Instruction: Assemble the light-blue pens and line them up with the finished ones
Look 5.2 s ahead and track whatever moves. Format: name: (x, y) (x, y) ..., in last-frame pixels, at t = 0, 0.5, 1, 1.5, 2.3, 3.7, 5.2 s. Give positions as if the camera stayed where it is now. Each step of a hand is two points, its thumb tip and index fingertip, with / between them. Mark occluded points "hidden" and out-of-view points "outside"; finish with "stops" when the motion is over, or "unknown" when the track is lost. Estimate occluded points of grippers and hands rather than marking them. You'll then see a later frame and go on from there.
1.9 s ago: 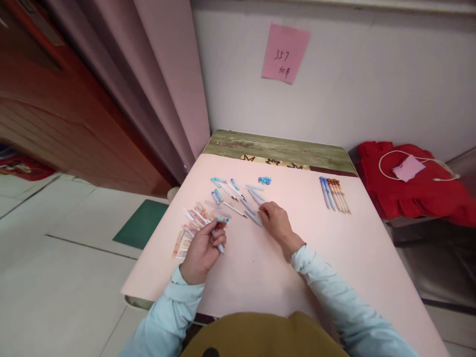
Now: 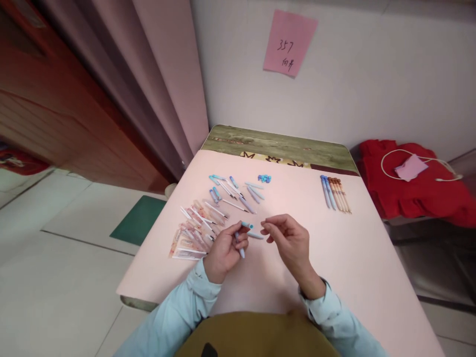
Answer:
light-blue pen top with clip: (246, 225) (246, 233) (243, 232) (243, 231) (231, 240) (235, 230) (240, 224)
periwinkle pen barrel: (241, 249) (241, 256) (237, 256) (238, 257) (226, 268) (230, 253) (289, 237)
white pen refill: (234, 205) (234, 205) (234, 205) (234, 205) (233, 207) (244, 212) (250, 213)
small white plastic pen plunger: (263, 226) (252, 237) hidden hidden hidden hidden hidden
left hand: (242, 224)/(241, 226) (243, 230)/(241, 232) (238, 231)/(237, 232) (238, 231)/(237, 231) (226, 238)/(225, 241) (231, 229)/(229, 230) (232, 222)/(234, 221)
right hand: (266, 224)/(267, 222) (257, 241)/(251, 239) (260, 213)/(258, 211) (262, 229)/(255, 227) (243, 220)/(241, 221) (270, 232)/(269, 231) (297, 243)/(293, 238)

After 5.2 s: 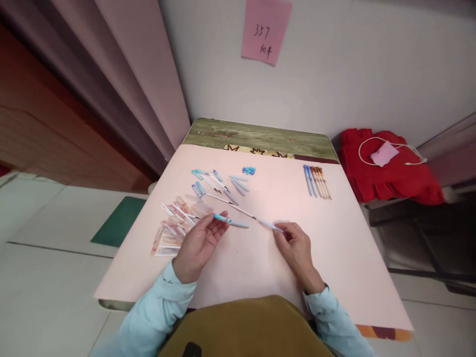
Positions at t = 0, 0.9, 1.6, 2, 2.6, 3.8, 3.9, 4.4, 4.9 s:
light-blue pen top with clip: (222, 218) (227, 208) (226, 210) (227, 210) (226, 210) (230, 210) (231, 210) (232, 209) (221, 205)
periwinkle pen barrel: (272, 227) (265, 225) (261, 219) (272, 219) hidden (260, 208) stops
light-blue pen barrel: (238, 187) (238, 187) (238, 187) (238, 187) (238, 187) (264, 222) (264, 221) (257, 221) (256, 214)
white pen refill: (232, 205) (232, 205) (237, 211) (234, 209) (233, 208) (234, 208) (233, 207) (236, 207) (251, 199)
left hand: (214, 216)/(216, 215) (220, 206)/(224, 204) (219, 208)/(223, 206) (221, 208)/(223, 206) (219, 208)/(222, 205) (224, 207)/(228, 204) (224, 206)/(228, 204) (226, 207)/(230, 205) (216, 204)/(219, 201)
right hand: (280, 232)/(276, 227) (273, 230)/(270, 225) (268, 222)/(265, 219) (279, 221)/(278, 219) (246, 188)/(246, 189) (275, 228)/(270, 224) (275, 227)/(270, 223) (264, 226)/(263, 226) (262, 224)/(257, 221)

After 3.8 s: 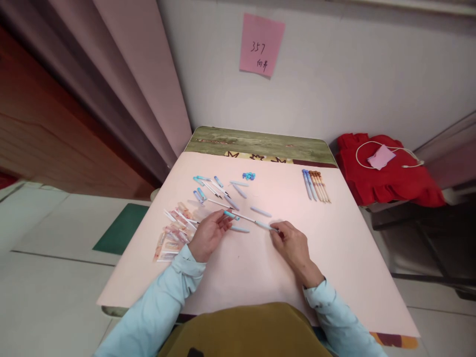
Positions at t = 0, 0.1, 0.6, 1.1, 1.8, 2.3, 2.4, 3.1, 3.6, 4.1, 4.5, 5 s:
light-blue pen top with clip: (231, 215) (232, 215) (233, 213) (222, 209) (216, 204) (215, 205) (218, 207) (223, 214) stops
light-blue pen barrel: (265, 226) (265, 226) (258, 225) (257, 219) (252, 229) (251, 230) (252, 228) (259, 231) (261, 235) (259, 232) (259, 234) (257, 235)
white pen refill: (234, 212) (234, 212) (237, 211) (251, 204) (235, 210) (235, 217) (236, 217) (240, 222) stops
left hand: (225, 212)/(229, 209) (225, 211)/(229, 209) (227, 212)/(231, 210) (217, 209)/(220, 205) (209, 202)/(211, 201) (207, 198)/(207, 202) (211, 200)/(210, 204) (217, 205)/(217, 211) (218, 204)/(220, 209) (216, 205)/(217, 211) (215, 205)/(217, 209) (227, 211)/(225, 212)
right hand: (275, 232)/(271, 228) (275, 231)/(270, 227) (265, 231)/(263, 230) (262, 227)/(258, 225) (260, 233)/(256, 232) (260, 236)/(257, 235) (261, 236)/(259, 231) (260, 233)/(258, 230) (261, 236)/(257, 228) (263, 234)/(258, 226) (263, 237)/(257, 229) (263, 238)/(258, 232)

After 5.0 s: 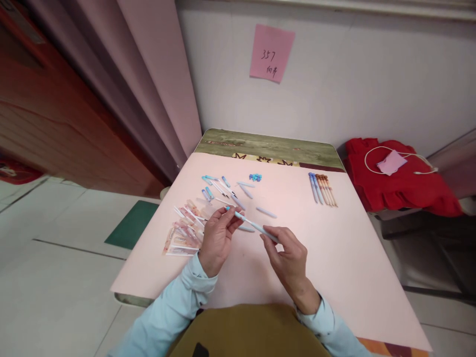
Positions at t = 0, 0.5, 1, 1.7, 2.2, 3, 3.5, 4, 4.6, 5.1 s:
light-blue pen top with clip: (233, 211) (239, 216) (239, 214) (233, 218) (231, 221) (269, 252) (261, 232) (265, 253) (260, 275) (260, 275)
light-blue pen barrel: (263, 232) (264, 233) (267, 232) (267, 235) (284, 241) (279, 231) (279, 231) (278, 230) (267, 236) (285, 226)
white pen refill: (246, 220) (249, 221) (252, 221) (249, 224) (261, 224) (261, 220) (261, 220) (260, 219) (249, 220) (243, 221)
left hand: (235, 208)/(233, 209) (242, 213)/(239, 212) (243, 211)/(237, 209) (227, 209)/(227, 210) (225, 215)/(224, 214) (260, 240)/(257, 232) (247, 220)/(244, 217) (255, 235)/(251, 237) (260, 223)/(259, 224) (243, 217)/(244, 219)
right hand: (268, 235)/(264, 229) (267, 236)/(264, 232) (271, 234)/(268, 232) (270, 238)/(265, 232) (280, 240)/(278, 235) (260, 236)/(252, 241) (269, 245)/(265, 243) (281, 237)/(281, 230) (275, 242)/(273, 242) (283, 228)/(280, 225)

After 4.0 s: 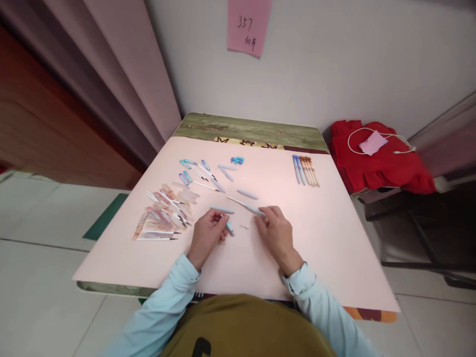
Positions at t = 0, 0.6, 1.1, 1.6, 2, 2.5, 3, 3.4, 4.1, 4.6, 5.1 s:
light-blue pen top with clip: (229, 228) (209, 244) (209, 244) (209, 244) (209, 244) (209, 244) (209, 244) (209, 244) (209, 244) (203, 246) (197, 249)
light-blue pen barrel: (254, 210) (241, 216) (260, 205) (258, 205) (271, 203) (261, 212) (251, 217) (235, 230) (271, 216) (267, 223) (267, 223)
white pen refill: (237, 201) (221, 201) (216, 203) (215, 203) (214, 203) (213, 201) (215, 207) (221, 205) (265, 207) (255, 211) (255, 211)
left hand: (230, 216)/(227, 219) (231, 201)/(232, 204) (215, 197)/(218, 200) (215, 197)/(218, 200) (214, 197)/(217, 200) (217, 198)/(220, 200) (221, 204)/(223, 206) (232, 212)/(232, 216) (213, 225)/(214, 225) unknown
right hand: (259, 218)/(258, 211) (250, 222)/(248, 222) (258, 208)/(256, 205) (259, 208)/(256, 208) (275, 204)/(270, 200) (264, 212)/(266, 208) (255, 220)/(257, 215) (238, 238)/(237, 230) (274, 220)/(273, 216) (220, 242)/(228, 237) (233, 233)/(236, 235)

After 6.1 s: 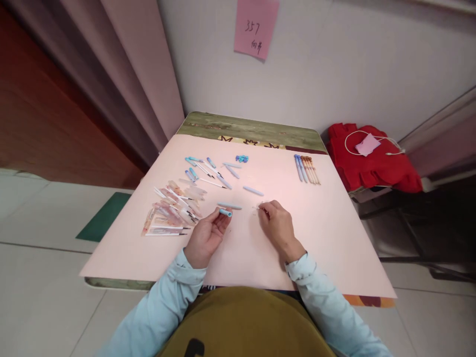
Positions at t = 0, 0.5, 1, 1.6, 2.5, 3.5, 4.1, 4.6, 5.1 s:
light-blue pen top with clip: (225, 212) (223, 216) (225, 219) (218, 213) (224, 220) (225, 216) (222, 212) (210, 214) (220, 162)
light-blue pen barrel: (276, 217) (276, 217) (276, 217) (276, 217) (276, 217) (274, 212) (255, 226) (244, 223) (238, 176)
white pen refill: (264, 205) (264, 205) (264, 205) (264, 205) (264, 205) (265, 205) (239, 219) hidden hidden
small white plastic pen plunger: hidden (253, 211) (237, 223) hidden hidden hidden hidden hidden hidden
left hand: (219, 210)/(220, 207) (223, 216)/(227, 211) (223, 213)/(226, 215) (218, 215)/(218, 213) (223, 214)/(225, 217) (224, 215)/(224, 214) (221, 210)/(222, 209) (218, 205)/(222, 210) (218, 163)/(219, 168)
right hand: (264, 210)/(260, 209) (257, 212)/(254, 213) (246, 225)/(239, 226) (264, 208)/(263, 209) (242, 227)/(242, 229) (269, 214)/(273, 213) (258, 228)/(252, 224) (253, 228)/(249, 224) (246, 180)/(242, 180)

